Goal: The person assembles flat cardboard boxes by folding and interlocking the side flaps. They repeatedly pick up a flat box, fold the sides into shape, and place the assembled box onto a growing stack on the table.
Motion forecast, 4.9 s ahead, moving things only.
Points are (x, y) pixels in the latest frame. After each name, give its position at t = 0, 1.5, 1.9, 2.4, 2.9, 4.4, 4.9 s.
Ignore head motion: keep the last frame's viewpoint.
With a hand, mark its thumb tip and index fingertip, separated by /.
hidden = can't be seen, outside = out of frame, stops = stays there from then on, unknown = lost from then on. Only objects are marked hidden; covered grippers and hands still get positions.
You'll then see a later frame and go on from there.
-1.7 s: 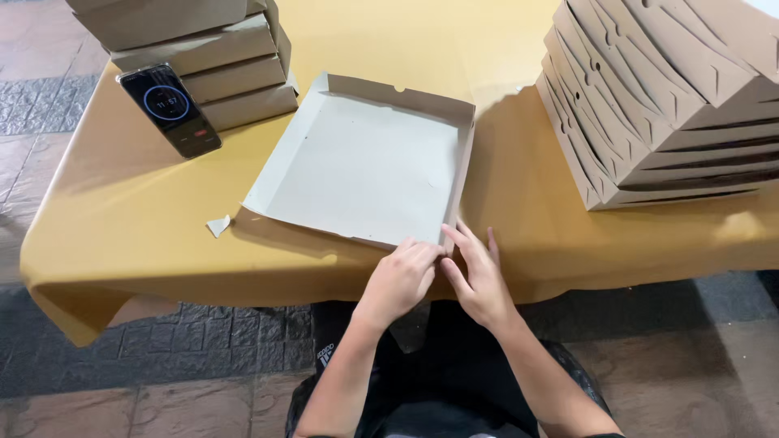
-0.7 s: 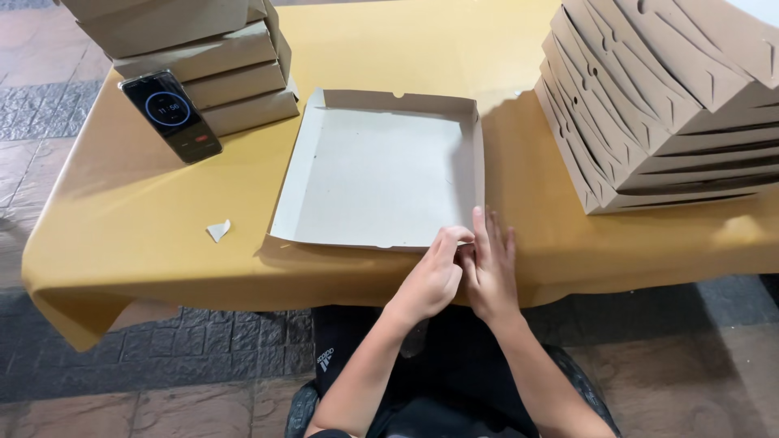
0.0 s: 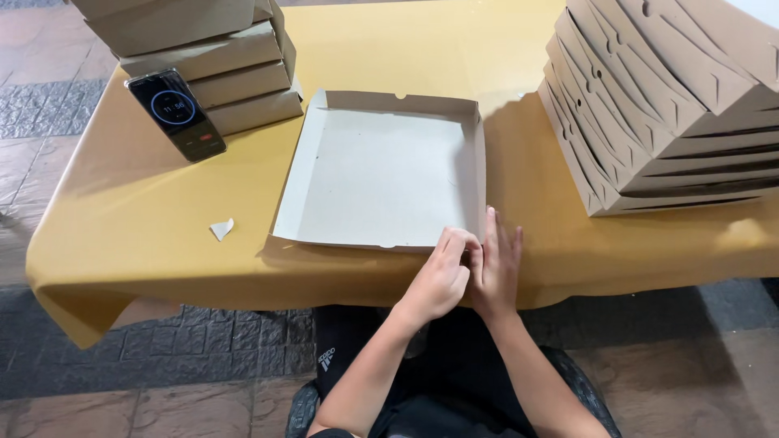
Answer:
brown cardboard box tray with white inside: (383, 172) (396, 181) (389, 177) (391, 175) (389, 173) (410, 169) (410, 169)
left hand: (453, 272)/(479, 249) (431, 287)/(427, 287) (456, 274)/(460, 266) (464, 280)/(472, 252) (458, 283)/(469, 248) (466, 273)/(470, 268) (458, 272)/(473, 262)
right hand: (474, 246)/(488, 211) (474, 233)/(490, 202) (459, 267)/(472, 224) (467, 262)/(484, 221) (460, 261)/(478, 221) (475, 259)/(487, 219) (469, 262)/(483, 223)

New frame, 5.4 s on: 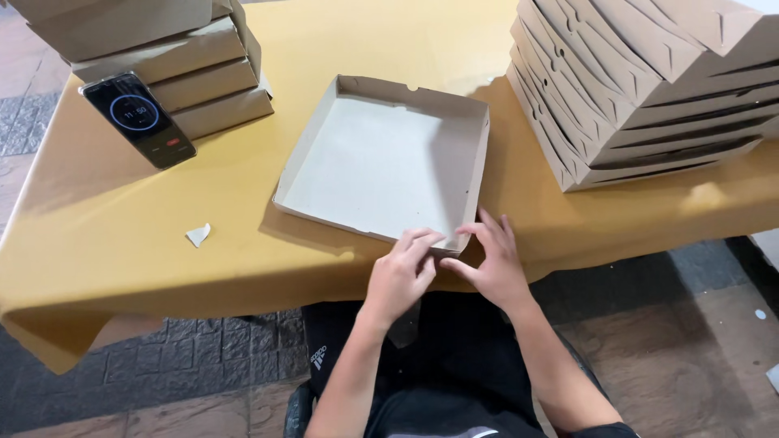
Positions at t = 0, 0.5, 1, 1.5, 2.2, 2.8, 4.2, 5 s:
brown cardboard box tray with white inside: (385, 162) (434, 190) (571, 257) (525, 152) outside outside outside outside
left hand: (429, 261)/(444, 235) (378, 297)/(362, 252) (497, 410)/(482, 393) unknown
right hand: (442, 260)/(460, 234) (526, 265)/(542, 260) (735, 306)/(731, 283) outside outside outside outside outside

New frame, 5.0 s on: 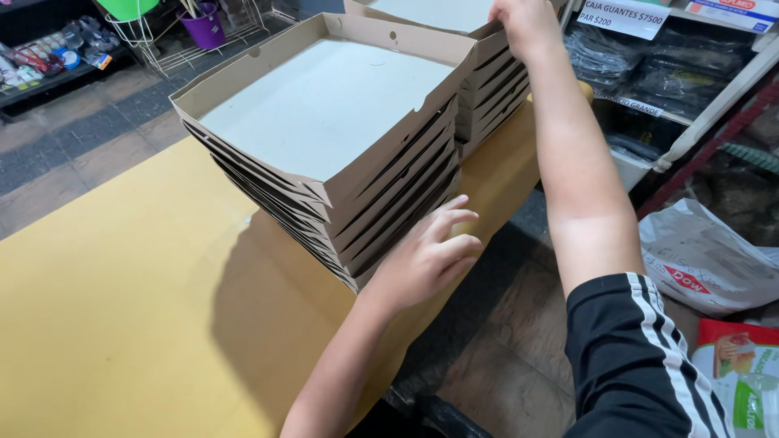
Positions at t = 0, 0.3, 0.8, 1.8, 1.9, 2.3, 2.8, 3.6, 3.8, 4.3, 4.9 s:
brown cardboard box tray with white inside: (436, 12) (440, 19) (440, 22) (464, 70) stops
left hand: (476, 257)/(475, 252) (477, 263)/(476, 255) (475, 266)/(473, 260) (367, 349)/(371, 337) (337, 382)/(339, 372) outside outside outside outside outside outside
right hand: (504, 13)/(493, 20) (507, 26)/(494, 27) (517, 41)/(499, 35) (453, 173)/(453, 170) (418, 225)/(420, 221) (265, 403)/(255, 394) outside/(197, 431) (248, 381)/(211, 385) (217, 385)/(148, 394) outside outside

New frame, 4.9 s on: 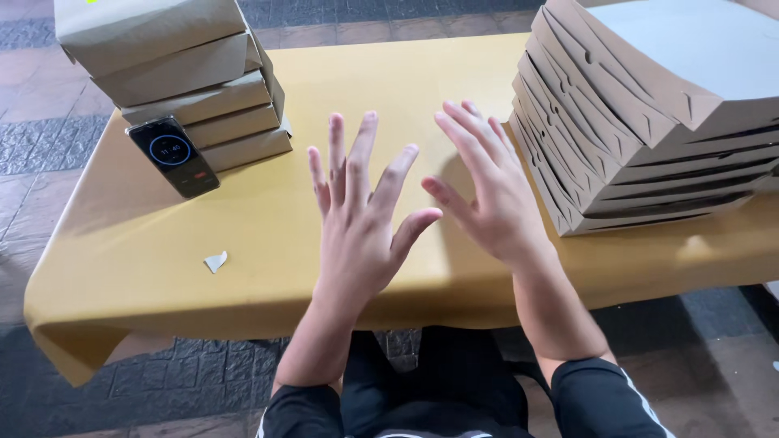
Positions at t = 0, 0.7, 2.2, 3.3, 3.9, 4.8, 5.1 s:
brown cardboard box tray with round hole: (688, 46) (688, 46) (688, 46) (778, 70) (432, 97) (372, 201) (372, 196)
left hand: (445, 216)/(412, 152) (383, 224)/(383, 250) (398, 245)/(379, 269) (400, 250)/(378, 273) (359, 263)/(358, 269) (434, 284)/(435, 276) (462, 250)/(462, 233)
right hand: (420, 182)/(436, 121) (408, 238)/(406, 220) (616, 175)/(659, 156) (709, 120)/(751, 132) (524, 220)/(552, 200) (477, 244)/(472, 233) (474, 241)/(471, 222)

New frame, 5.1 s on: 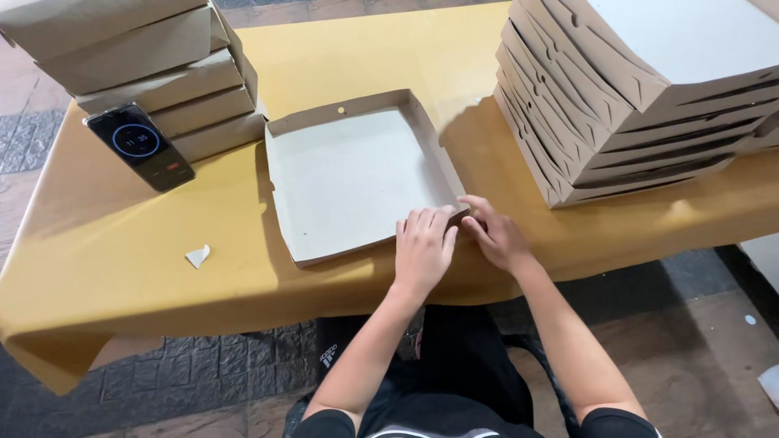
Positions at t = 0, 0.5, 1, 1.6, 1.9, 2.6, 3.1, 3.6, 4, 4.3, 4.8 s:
brown cardboard box tray with round hole: (359, 180) (359, 176) (359, 177) (361, 180) (357, 180) (355, 182) (361, 192) (375, 177) (378, 179) (375, 187) (353, 180)
left hand: (454, 230)/(454, 213) (455, 215)/(455, 209) (457, 214)/(453, 209) (324, 226)/(330, 219) (270, 247)/(286, 244) (282, 242)/(286, 243) (270, 235)/(288, 230) (283, 243)/(295, 241) (315, 268)/(331, 270) (367, 283)/(377, 289) (426, 251)/(438, 249)
right hand: (466, 220)/(462, 201) (462, 212)/(467, 191) (469, 207)/(474, 191) (422, 224)/(420, 214) (318, 270)/(313, 258) (297, 273)/(298, 264) (388, 296)/(379, 293) (481, 242)/(474, 239) (496, 206)/(490, 200) (486, 193)/(492, 167) (443, 211)/(450, 181)

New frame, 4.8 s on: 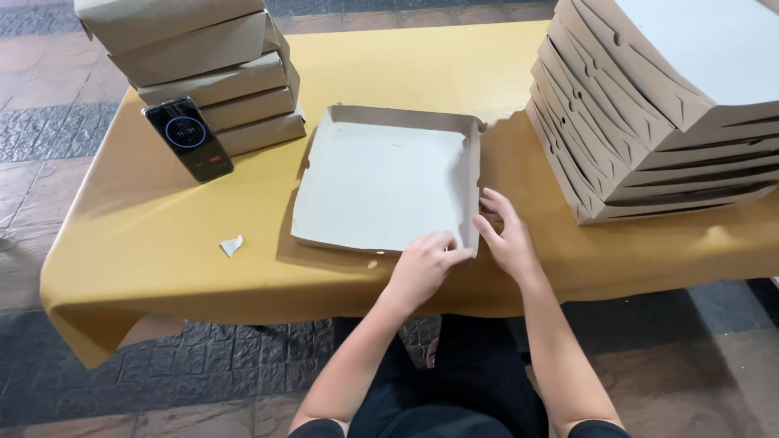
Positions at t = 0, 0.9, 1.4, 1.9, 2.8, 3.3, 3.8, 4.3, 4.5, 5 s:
brown cardboard box tray with round hole: (389, 183) (389, 185) (390, 186) (397, 186) (397, 185) (393, 191) (399, 194) (411, 188) stops
left hand: (457, 257)/(468, 256) (469, 238)/(467, 232) (346, 228)/(356, 221) (301, 258)/(322, 248) (352, 233)/(350, 221) (362, 251)/(341, 232) (371, 251)/(348, 224) (377, 244)/(357, 216) stops
right hand: (477, 218)/(486, 190) (489, 231)/(484, 203) (465, 232)/(464, 220) (339, 270)/(334, 254) (384, 242)/(378, 224) (475, 223)/(480, 197) (488, 242)/(503, 212) (499, 243)/(513, 214) (503, 238)/(512, 212) (551, 210)/(558, 191)

